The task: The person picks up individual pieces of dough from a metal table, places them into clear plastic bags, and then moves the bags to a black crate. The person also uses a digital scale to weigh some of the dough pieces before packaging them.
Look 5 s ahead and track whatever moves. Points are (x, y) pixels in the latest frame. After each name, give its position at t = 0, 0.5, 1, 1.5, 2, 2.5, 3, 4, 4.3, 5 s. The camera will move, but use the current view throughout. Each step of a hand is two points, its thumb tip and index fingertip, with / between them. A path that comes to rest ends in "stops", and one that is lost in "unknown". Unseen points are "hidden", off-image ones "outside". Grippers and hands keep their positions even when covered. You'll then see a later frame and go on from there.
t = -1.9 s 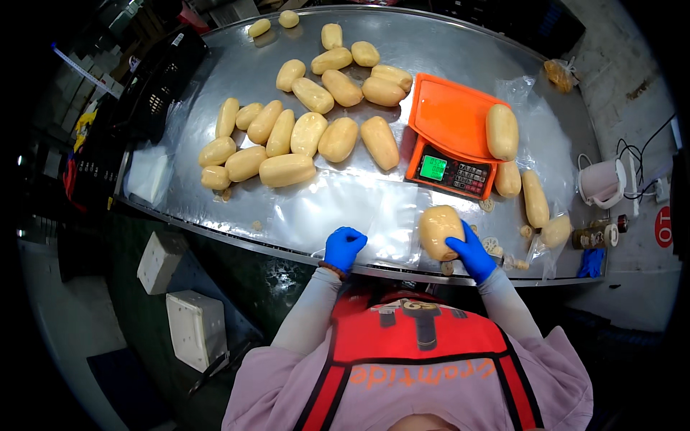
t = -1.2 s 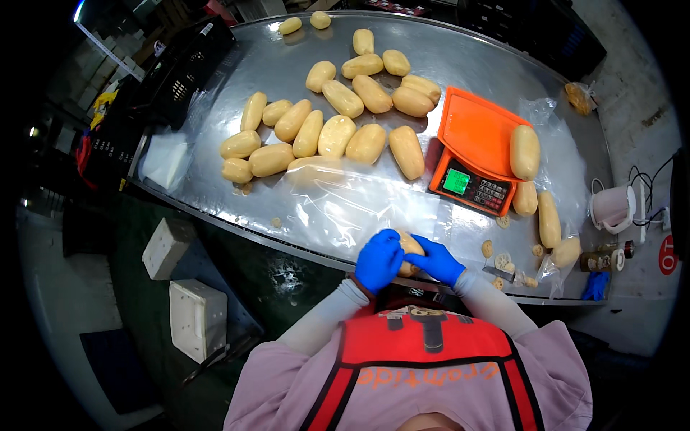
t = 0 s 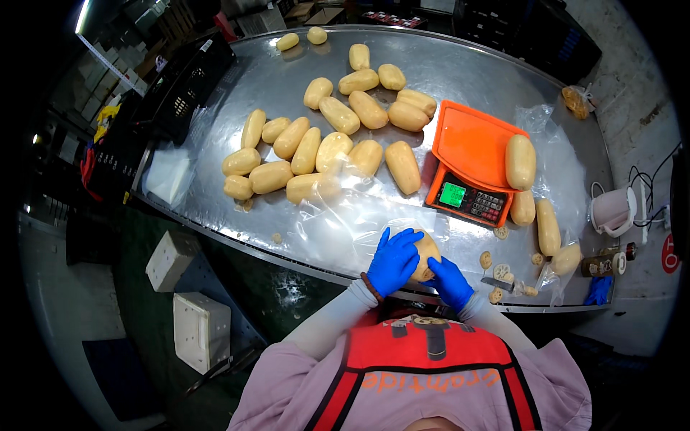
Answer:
plump pale yellow dough piece: (423, 255) (413, 243) (403, 234) (401, 239) (388, 231) (379, 235) (382, 232) (385, 217) (376, 226) (380, 224)
clear plastic bag: (347, 215) (358, 218) (358, 213) (352, 224) (350, 225) (345, 223) (345, 221) (378, 211) (370, 228) (371, 227)
left hand: (414, 260)/(416, 255) (419, 260)/(419, 255) (403, 264)/(397, 256) (393, 266)/(398, 273) (384, 258)/(391, 268) (381, 265)/(388, 273) (381, 268)/(381, 281) (427, 277)/(432, 270) (340, 238)/(323, 231) (348, 225)/(357, 230)
right hand: (430, 261)/(423, 255) (415, 263)/(420, 243) (417, 245)/(413, 237) (423, 237)/(411, 238) (400, 239)/(401, 236) (396, 238)/(383, 245) (398, 237)/(390, 247) (399, 231)/(386, 234) (387, 242)/(386, 231) (394, 235)/(389, 238)

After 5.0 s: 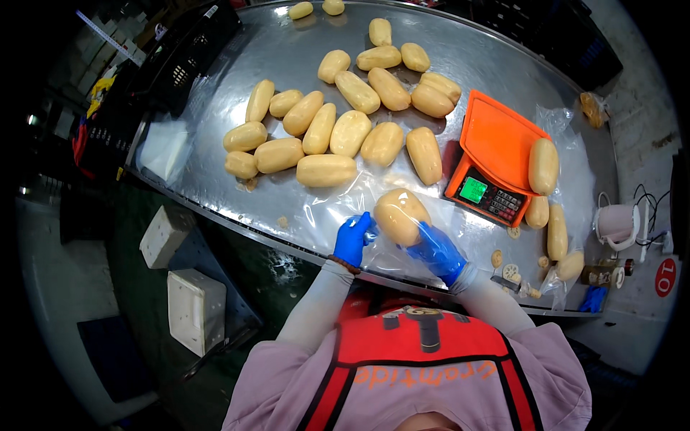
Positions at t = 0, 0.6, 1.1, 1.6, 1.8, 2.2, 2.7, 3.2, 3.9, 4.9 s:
plump pale yellow dough piece: (401, 217) (388, 214) (383, 211) (368, 213) (363, 206) (358, 198) (357, 205) (357, 205) (357, 205) (366, 210)
clear plastic bag: (386, 215) (382, 216) (379, 216) (373, 222) (370, 221) (361, 211) (381, 235) (384, 224) (380, 229) (380, 207)
small pale yellow dough piece: (285, 102) (285, 102) (285, 102) (285, 102) (285, 102) (285, 102) (292, 104) (369, 156) (412, 260) (396, 203)
left hand: (363, 213)/(372, 218) (389, 256)/(394, 261) (394, 252)/(397, 260) (392, 277)/(394, 279) (392, 272)/(394, 276) (362, 236)/(369, 237) (288, 117)/(289, 89) (374, 186)/(366, 139) (384, 261)/(387, 266) (363, 251)/(363, 262)
right hand: (414, 229)/(406, 230) (397, 241)/(396, 231) (397, 250)/(392, 244) (384, 254)/(373, 243) (375, 230)/(376, 216) (374, 229)/(373, 213) (440, 269)/(439, 267) (434, 240)/(442, 214) (425, 249)/(415, 249) (460, 254)/(482, 233)

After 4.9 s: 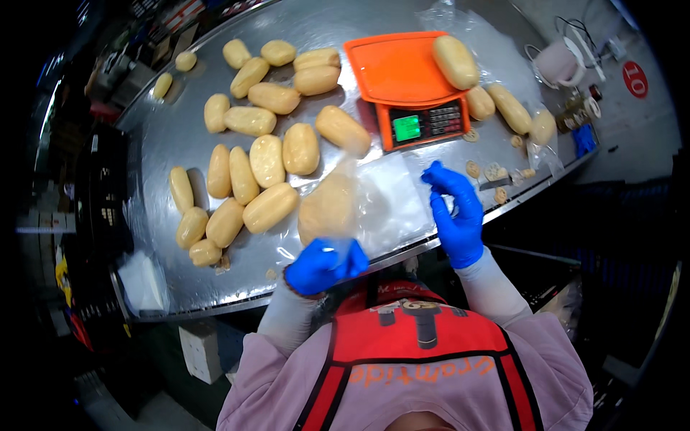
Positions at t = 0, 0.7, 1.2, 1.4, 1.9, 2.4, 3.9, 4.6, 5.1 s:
plump pale yellow dough piece: (323, 219) (521, 322) (550, 423) (543, 411) hidden hidden hidden hidden hidden
clear plastic bag: (329, 210) (548, 331) outside (531, 423) (552, 404) hidden hidden hidden hidden
small pale yellow dough piece: (337, 199) (525, 410) outside (536, 427) hidden hidden hidden hidden hidden
long pale yellow dough piece: (455, 61) (455, 61) (455, 61) (455, 61) (455, 61) (455, 61) (406, 215) (415, 235) (385, 202)
clear plastic bag: hidden hidden hidden hidden hidden (364, 202) (348, 214) (342, 237) (382, 211)
left hand: (341, 261)/(348, 269) (547, 344)/(530, 360) (561, 326)/(555, 333) (550, 314)/(546, 320) (511, 293)/(509, 296) (360, 219)/(344, 216) (365, 225)/(364, 222) (413, 231)/(410, 226) (461, 258)/(460, 249)
right hand: (431, 199)/(436, 167) (553, 325)/(554, 315) outside outside (558, 398)/(558, 408) (526, 165)/(525, 154) (431, 205)/(418, 205) (415, 246)/(407, 218) (411, 214)/(390, 209)

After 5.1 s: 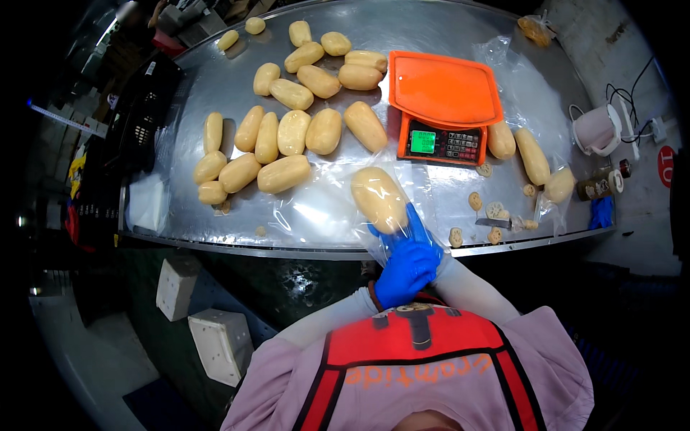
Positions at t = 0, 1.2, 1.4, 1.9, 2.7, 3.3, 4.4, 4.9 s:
long pale yellow dough piece: (379, 199) (511, 375) (498, 412) hidden hidden hidden hidden hidden
clear plastic bag: (372, 205) (509, 385) (507, 421) hidden hidden hidden hidden hidden
thick oval dough piece: (359, 77) (359, 77) (359, 77) (359, 77) (359, 78) (363, 95) (462, 93) (449, 95)
left hand: (431, 275)/(433, 266) (506, 361)/(500, 370) (488, 397)/(481, 400) (432, 276)/(437, 274) (347, 90)/(347, 62) (353, 109)/(362, 75) (365, 222)/(353, 218) (356, 213)/(353, 215)
right hand: (400, 218)/(385, 209) (496, 384)/(506, 380) outside/(504, 427) (493, 399)/(488, 401) (494, 317)/(508, 305) (445, 196)/(453, 166) (488, 89)/(487, 98) (450, 97)/(462, 78)

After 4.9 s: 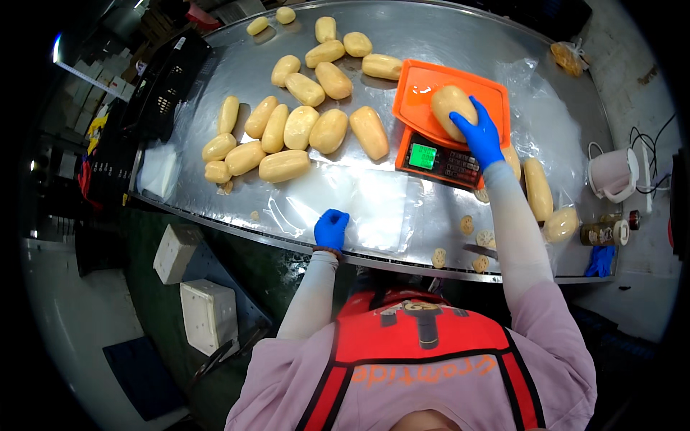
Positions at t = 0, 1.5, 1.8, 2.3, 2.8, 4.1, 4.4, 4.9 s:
thick oval dough piece: (454, 112) (377, 206) (371, 210) (353, 204) (324, 201) (313, 200) stops
clear plastic bag: (340, 207) (349, 203) (361, 206) (346, 205) (346, 213) (337, 211) stops
left hand: (346, 216)/(344, 217) (404, 251)/(403, 244) (357, 236)/(362, 238) (357, 236)/(360, 240) (356, 242)/(362, 247) (325, 246)/(332, 256) (220, 170)/(217, 186) (225, 178)/(225, 159)
right hand: (452, 115)/(471, 96) (387, 232)/(377, 222) (381, 219)/(377, 213) (356, 224)/(365, 213) (347, 221)/(349, 216) (341, 141)/(322, 124) (338, 142)/(321, 126) (286, 162)/(283, 150)

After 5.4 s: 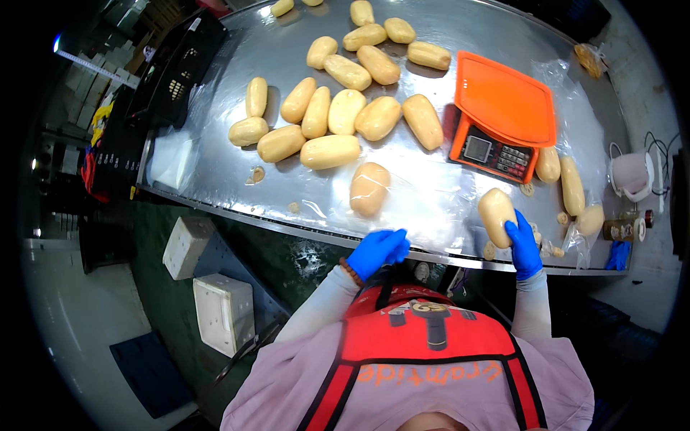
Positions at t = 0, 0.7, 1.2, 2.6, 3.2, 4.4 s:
thick oval dough piece: (369, 190) (369, 190) (368, 195) outside (459, 408) hidden
clear plastic bag: (394, 210) (394, 206) (390, 210) outside (467, 404) hidden
short pale yellow dough piece: (497, 217) (417, 214) (397, 212) hidden hidden hidden
left hand: (402, 232)/(408, 239) (423, 248)/(426, 255) (425, 263)/(429, 270) (518, 363)/(518, 372) (469, 329)/(473, 333) (393, 51)/(387, 32)
right hand: (506, 223)/(502, 208) (424, 229)/(422, 221) (407, 244)/(413, 232) outside (469, 401)/(468, 400) (423, 147)/(436, 123)

